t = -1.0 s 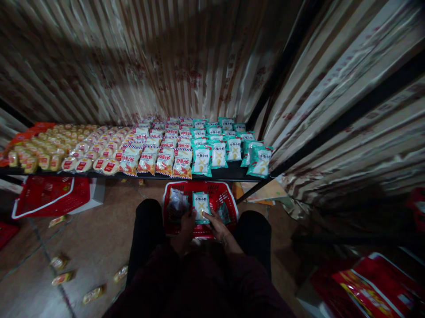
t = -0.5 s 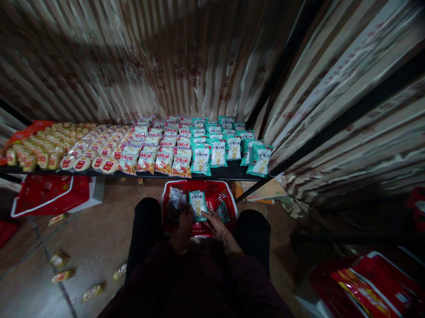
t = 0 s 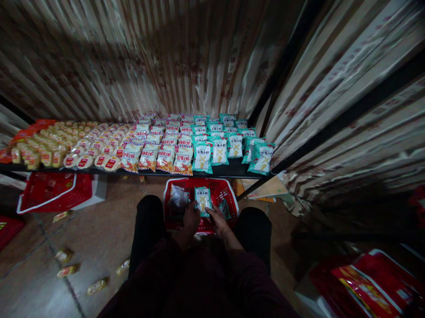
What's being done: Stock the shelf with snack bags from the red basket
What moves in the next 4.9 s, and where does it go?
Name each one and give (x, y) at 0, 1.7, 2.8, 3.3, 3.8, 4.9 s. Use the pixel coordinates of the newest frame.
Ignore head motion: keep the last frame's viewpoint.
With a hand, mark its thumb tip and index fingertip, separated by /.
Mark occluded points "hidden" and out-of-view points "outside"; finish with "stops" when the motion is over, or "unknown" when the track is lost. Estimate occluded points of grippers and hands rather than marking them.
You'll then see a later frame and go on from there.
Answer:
teal and white snack bag: (203, 201) (193, 202) (196, 202) (206, 201) (209, 202) (226, 190)
left hand: (196, 210)/(196, 202) (200, 206)/(195, 203) (198, 204)/(197, 205) (206, 211)/(202, 204) (205, 210)/(202, 209) (222, 196)/(218, 194)
right hand: (205, 208)/(207, 201) (204, 207)/(201, 204) (205, 206)/(207, 201) (206, 204)/(204, 202) (210, 204)/(209, 198) (230, 195)/(230, 186)

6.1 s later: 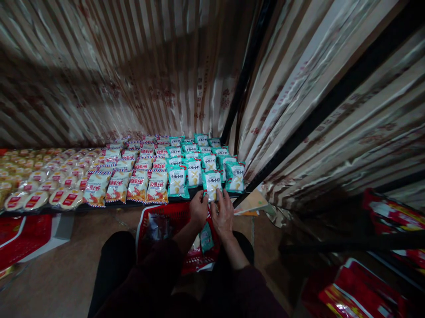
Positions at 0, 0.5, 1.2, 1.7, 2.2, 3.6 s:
teal and white snack bag: (212, 185) (216, 178) (215, 176) stops
left hand: (208, 194)/(208, 192) (208, 186)/(207, 182) (208, 186)/(206, 181) (208, 190)/(208, 179) (210, 191)/(212, 180) (209, 195)/(210, 181)
right hand: (213, 202)/(218, 189) (213, 195)/(216, 181) (212, 195)/(216, 181) (212, 194)/(216, 180) (213, 194)/(214, 179) (215, 191)/(215, 177)

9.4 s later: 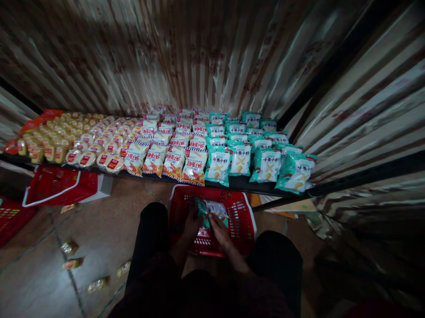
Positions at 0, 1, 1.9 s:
teal and white snack bag: (202, 212) (207, 223) (211, 216)
left hand: (204, 215)/(200, 209) (199, 224)/(199, 217) unknown

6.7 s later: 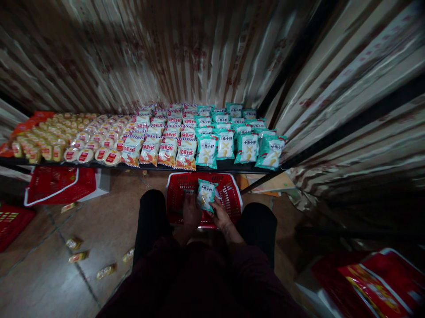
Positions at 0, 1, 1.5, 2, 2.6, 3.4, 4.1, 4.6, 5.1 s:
teal and white snack bag: (207, 196) (196, 196) (195, 195) (208, 199) (212, 197) (218, 192) (225, 181) (230, 169) (232, 159)
left hand: (196, 207)/(196, 195) (200, 202)/(198, 197) (200, 205)/(196, 197) (205, 213)/(205, 200) (205, 208)/(203, 197) (210, 201)/(206, 190) (216, 192)/(214, 180) (222, 182)/(220, 168) (224, 172)/(222, 156)
right hand: (209, 203)/(211, 194) (208, 201)/(206, 195) (207, 200)/(205, 197) (206, 201)/(208, 193) (213, 198)/(213, 192) (223, 196)/(222, 188) (226, 189)/(230, 177) (230, 177)/(235, 166) (232, 166)/(237, 158)

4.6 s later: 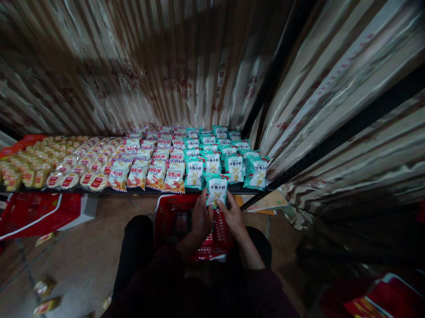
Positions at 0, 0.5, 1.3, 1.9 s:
teal and white snack bag: (217, 192) (218, 180) stops
left hand: (209, 206)/(207, 190) (211, 195)/(209, 178) (211, 191)/(209, 177) (212, 192)/(213, 179)
right hand: (217, 200)/(223, 188) (219, 189)/(223, 179) (220, 187)/(225, 176) (220, 188)/(227, 176)

